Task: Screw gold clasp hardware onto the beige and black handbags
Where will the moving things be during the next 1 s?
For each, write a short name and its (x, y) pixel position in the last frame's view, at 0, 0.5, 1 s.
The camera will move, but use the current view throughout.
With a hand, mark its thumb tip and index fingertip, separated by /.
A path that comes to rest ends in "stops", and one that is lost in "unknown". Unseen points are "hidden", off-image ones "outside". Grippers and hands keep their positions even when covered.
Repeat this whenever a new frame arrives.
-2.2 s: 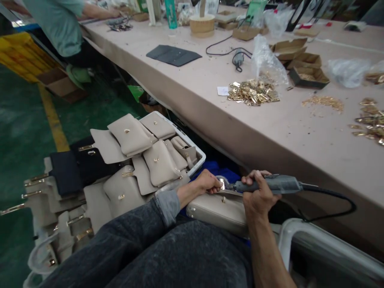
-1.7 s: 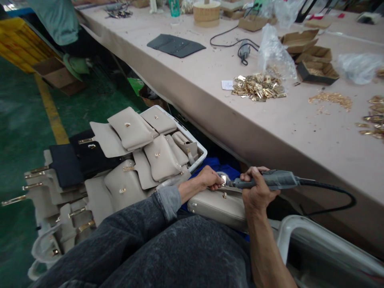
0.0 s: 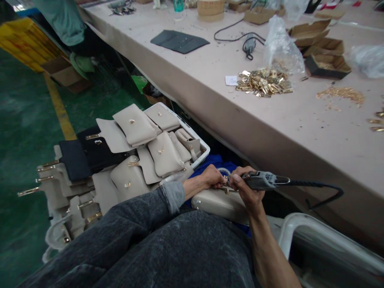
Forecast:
grey electric screwdriver: (259, 181) (257, 180) (268, 189)
right hand: (235, 177)/(236, 181) (232, 176)/(234, 181) (245, 174)/(246, 178)

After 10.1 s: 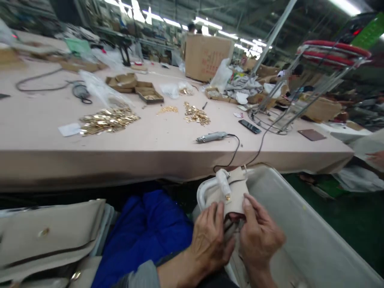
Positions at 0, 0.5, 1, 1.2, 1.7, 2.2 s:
beige handbag: (232, 197) (153, 235) (137, 250) (134, 243) (141, 243) (142, 241)
left hand: (231, 237)/(223, 204) (122, 246)/(125, 241) (88, 242)/(102, 237) (81, 220)/(91, 219) (127, 202)/(130, 218) (133, 218)/(132, 218)

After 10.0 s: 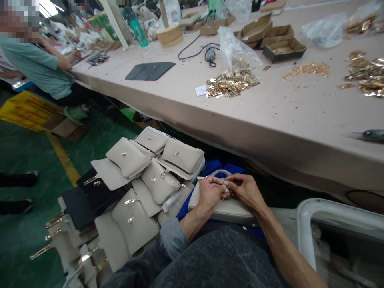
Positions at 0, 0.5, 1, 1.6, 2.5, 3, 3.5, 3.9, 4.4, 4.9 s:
gold clasp piece: (226, 185) (227, 186) (227, 186) (228, 187) (227, 187) (228, 188) (227, 190) (225, 191) (227, 193) (230, 190)
left hand: (228, 187)/(222, 184) (230, 186)/(228, 182) (225, 184)/(229, 190) (226, 187)/(229, 191) (226, 188)/(230, 192) (226, 189)/(229, 194) (224, 192)/(227, 198) (224, 191)/(227, 196) (225, 192)/(228, 197) (226, 190)/(228, 193)
right hand: (225, 182)/(225, 182) (229, 185)/(226, 190) (229, 186)/(229, 192) (229, 187)/(235, 196) (229, 186)/(225, 186) (229, 187)/(228, 188) (229, 190)/(228, 192) (226, 191)/(226, 193) (227, 192)/(228, 192) (233, 192)/(231, 191)

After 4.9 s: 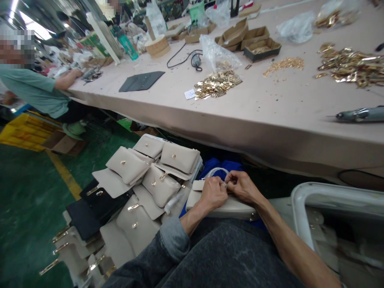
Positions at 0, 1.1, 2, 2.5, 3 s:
right hand: (229, 185)/(227, 185) (223, 179)/(225, 180) (224, 180)/(227, 177) (226, 178)/(228, 176) (226, 177)/(225, 181)

